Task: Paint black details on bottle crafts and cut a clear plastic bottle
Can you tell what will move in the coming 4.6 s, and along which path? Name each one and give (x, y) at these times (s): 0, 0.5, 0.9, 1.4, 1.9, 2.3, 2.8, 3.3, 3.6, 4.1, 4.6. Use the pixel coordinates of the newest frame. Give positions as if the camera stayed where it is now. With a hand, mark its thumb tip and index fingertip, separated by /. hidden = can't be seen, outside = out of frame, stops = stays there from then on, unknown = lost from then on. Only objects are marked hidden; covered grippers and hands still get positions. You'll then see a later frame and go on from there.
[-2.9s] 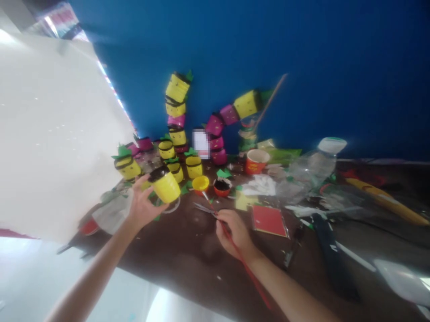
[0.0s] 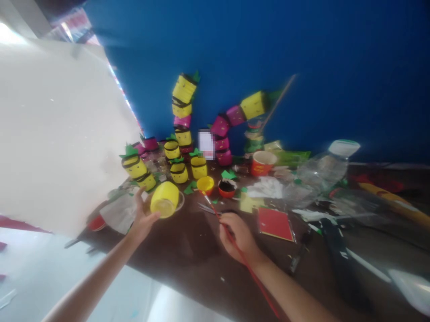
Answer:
yellow bottle cup with black rim: (165, 199) (168, 194) (171, 190) (180, 184) (159, 143) (151, 136) (154, 145) (156, 147) (157, 149) stops

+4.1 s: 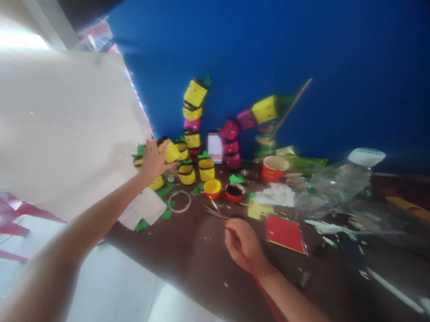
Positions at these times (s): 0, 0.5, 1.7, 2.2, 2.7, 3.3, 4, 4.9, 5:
yellow bottle cup with black rim: (169, 151) (170, 150) (168, 146) (165, 175) (171, 194) (183, 195) (184, 195) (171, 191) (170, 191)
left hand: (177, 162)/(167, 140) (179, 159)/(167, 138) (177, 157)/(167, 132) (169, 188)/(164, 173) (173, 206)/(175, 195) (183, 207)/(184, 198) (183, 207)/(188, 204) (171, 204)/(173, 198) (169, 203)/(172, 198)

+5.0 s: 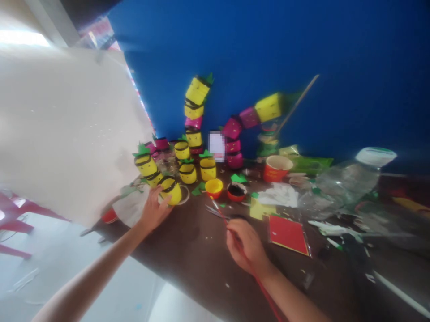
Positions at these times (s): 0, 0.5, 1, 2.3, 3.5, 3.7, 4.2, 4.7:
left hand: (170, 203)/(172, 197) (167, 199)/(169, 193) (167, 200)/(169, 194) (164, 203)/(164, 194) (173, 198)/(178, 192) stops

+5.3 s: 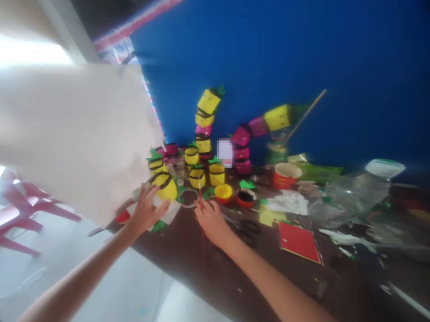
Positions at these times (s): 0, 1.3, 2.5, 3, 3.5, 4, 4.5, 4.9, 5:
yellow bottle cup with black rim: (165, 187) (179, 185) (216, 158) stops
red paintbrush: (203, 228) (261, 252) (253, 258) (251, 255) (251, 255) (222, 254) (223, 246) (258, 248) (258, 248)
thin white tape ring: (189, 198) (237, 228) (234, 232) (232, 233) (233, 233) (210, 234) (194, 200) stops
left hand: (166, 203)/(171, 200) (181, 200)/(185, 197) (218, 171)/(229, 166) (218, 172)/(229, 167) (219, 176)/(221, 167) (149, 218)/(138, 209) (158, 218)/(155, 208) (136, 199)/(164, 189) (138, 198)/(164, 189)
right hand: (199, 216)/(195, 212) (249, 257)/(236, 260) (242, 257)/(230, 260) (240, 259)/(230, 263) (239, 258)/(231, 262) (221, 253)/(218, 264) (220, 239)/(209, 244) (247, 247)/(241, 248) (246, 246)/(240, 248)

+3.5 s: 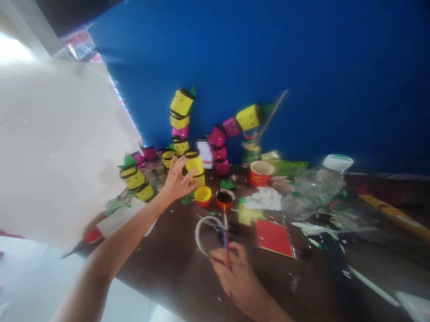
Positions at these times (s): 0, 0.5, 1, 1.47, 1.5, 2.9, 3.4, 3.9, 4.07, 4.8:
red paintbrush: (228, 258) (202, 261) (203, 252) (236, 249) (236, 249) (227, 250) (236, 246) (242, 240) (240, 242) (230, 227)
thin white tape ring: (212, 236) (190, 241) (173, 206) stops
white paper sheet: (122, 219) (122, 219) (122, 219) (122, 219) (122, 219) (137, 215) (138, 218) (136, 218) stops
left hand: (196, 179)/(196, 170) (121, 233)/(106, 225) (133, 230)/(130, 219) (102, 214)/(139, 198) (105, 212)/(139, 198) (130, 211)/(140, 203) (143, 221)/(152, 215) (146, 228)/(156, 213) (155, 216)/(159, 213) (179, 216)/(181, 213)
right hand: (217, 263)/(210, 268) (199, 261)/(197, 273) (198, 245)/(187, 252) (225, 250)/(219, 252) (224, 250)/(218, 252) (220, 256)/(209, 253) (243, 260)/(231, 236) (236, 240)/(230, 232) (234, 239)/(227, 232) (229, 238)/(222, 231)

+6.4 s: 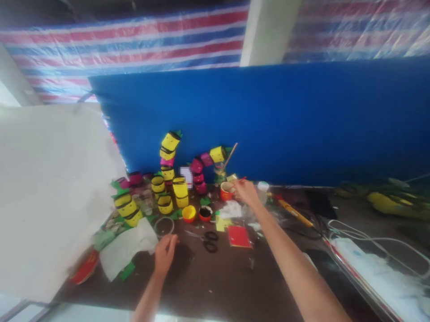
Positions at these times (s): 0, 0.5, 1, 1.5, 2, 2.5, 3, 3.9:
clear plastic bottle with white cap: (260, 196) (260, 196) (255, 202) (257, 202) (268, 210) (271, 224) (289, 247) (221, 240)
left hand: (175, 237)/(178, 241) (172, 237)/(176, 245) (172, 237)/(176, 247) (169, 238)/(175, 238) (174, 240)/(177, 237) (215, 234)/(218, 220) (236, 216)/(239, 211) (193, 244)/(189, 228)
right hand: (234, 180)/(233, 187) (232, 177)/(232, 178) (240, 175)/(242, 171) (259, 188)/(263, 185) (287, 194)/(291, 193) (306, 229)/(313, 226) (344, 258)/(352, 258) (273, 248)/(270, 244)

